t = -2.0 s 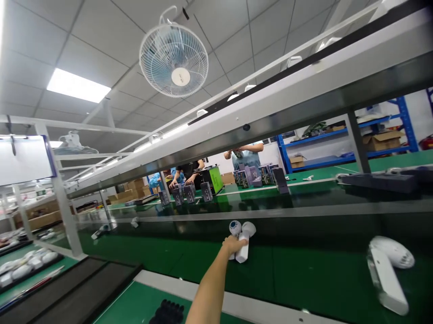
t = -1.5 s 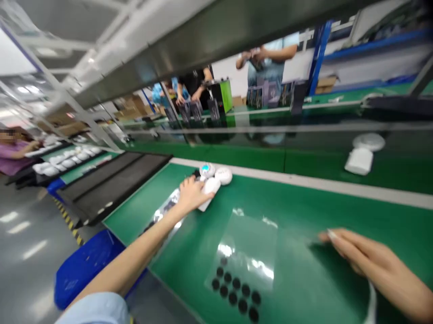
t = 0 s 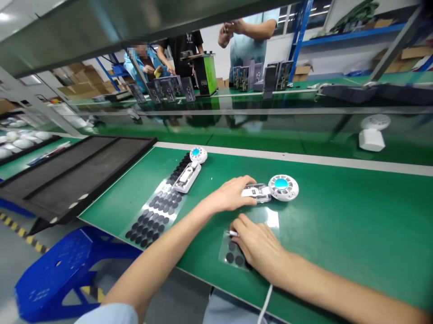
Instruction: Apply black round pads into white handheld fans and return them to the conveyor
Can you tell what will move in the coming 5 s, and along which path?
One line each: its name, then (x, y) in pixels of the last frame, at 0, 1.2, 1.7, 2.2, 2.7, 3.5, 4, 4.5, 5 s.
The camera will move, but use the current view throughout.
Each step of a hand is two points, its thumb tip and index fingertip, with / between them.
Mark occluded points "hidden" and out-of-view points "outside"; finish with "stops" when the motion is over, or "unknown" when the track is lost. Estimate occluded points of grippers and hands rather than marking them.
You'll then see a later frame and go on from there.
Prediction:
white handheld fan: (268, 191) (265, 180) (260, 181) (257, 180) (254, 177) (260, 179) (238, 128) (242, 134) (242, 134)
white handheld fan: (191, 171) (191, 171) (191, 171) (191, 171) (191, 171) (191, 171) (191, 171) (193, 169) (230, 168)
white charging cable: (269, 293) (290, 229) (287, 231) (283, 232) (284, 234) (302, 239) (293, 266) (285, 287) (276, 311)
black round pad: hidden (270, 178) (262, 190) (260, 189) (257, 190) (252, 190) (241, 137) hidden hidden
left hand: (256, 201)/(256, 187) (270, 205)/(263, 193) (271, 206)/(264, 193) (271, 202)/(264, 191) (260, 187)/(260, 189) (267, 197)/(259, 192) (248, 139)/(245, 140) (199, 166)/(189, 171) (235, 169)/(228, 172)
right hand: (239, 236)/(234, 236) (271, 181)/(274, 189) (268, 188)/(271, 197) (267, 188)/(264, 197) (269, 192)/(256, 194) (267, 193)/(269, 212) unknown

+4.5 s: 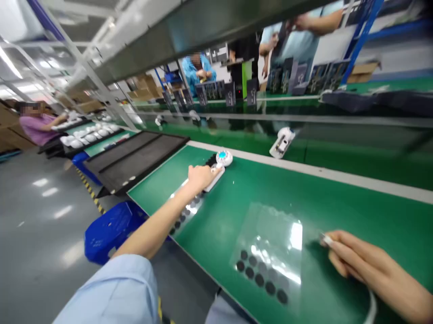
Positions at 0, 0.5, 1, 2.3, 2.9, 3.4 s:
white handheld fan: (217, 169) (253, 176) (270, 193) (283, 204) (278, 203) (277, 204)
white charging cable: (300, 320) outside hidden (309, 263) (316, 266) (328, 271)
left hand: (224, 167)/(213, 170) (260, 176)/(251, 177) (277, 204)/(268, 190) (289, 222)/(288, 195) (283, 203)/(282, 200) (278, 199)/(280, 203)

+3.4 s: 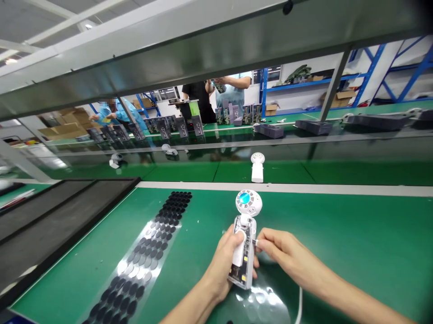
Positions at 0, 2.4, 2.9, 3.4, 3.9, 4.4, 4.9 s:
white handheld fan: (244, 238) (256, 164) stops
white handheld fan: (169, 151) (188, 145) (184, 145) (211, 176) (244, 264) (248, 247) (197, 214)
white charging cable: (300, 297) hidden hidden hidden outside outside outside
left hand: (244, 230)/(248, 232) (195, 157)/(199, 150) (194, 150)/(192, 149) (202, 191)/(205, 188) (237, 234)/(253, 248) (270, 257)/(255, 237) (225, 212)/(215, 211)

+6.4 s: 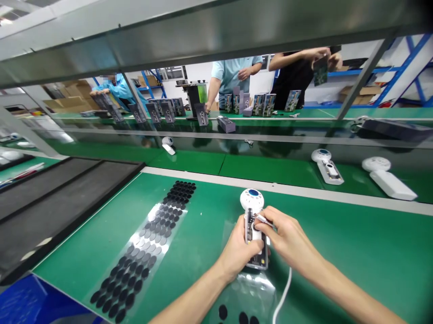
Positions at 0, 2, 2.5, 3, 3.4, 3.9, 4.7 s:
white handheld fan: (254, 229) (236, 139) stops
white handheld fan: (168, 145) (195, 140) (277, 270) (283, 286) (278, 270) (249, 221) (252, 211)
white charging cable: (288, 283) hidden outside outside outside outside outside
black round pad: hidden hidden hidden hidden hidden (259, 314) (266, 268)
left hand: (264, 244)/(259, 221) (194, 151)/(199, 152) (253, 231)/(266, 246) (272, 265)/(267, 251) (281, 276)/(268, 248) (255, 211)/(245, 206) (260, 219)/(249, 208)

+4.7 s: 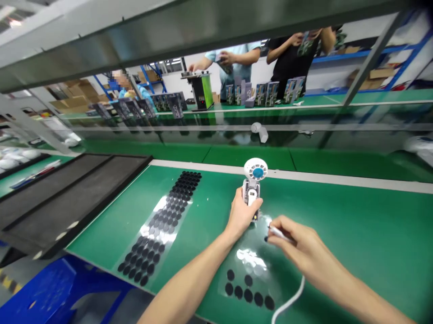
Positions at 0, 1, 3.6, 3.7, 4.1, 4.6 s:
white handheld fan: (253, 189) (262, 199) (227, 152) stops
white charging cable: (298, 293) (292, 253) hidden (260, 250) (278, 291) outside
black round pad: (267, 238) (263, 201) hidden hidden hidden hidden
left hand: (262, 201)/(252, 192) (264, 216)/(263, 200) (237, 231)/(233, 213) (231, 225)/(231, 211) (227, 210)/(230, 204) (231, 207)/(233, 197)
right hand: (268, 235)/(272, 244) (268, 199)/(268, 208) unknown

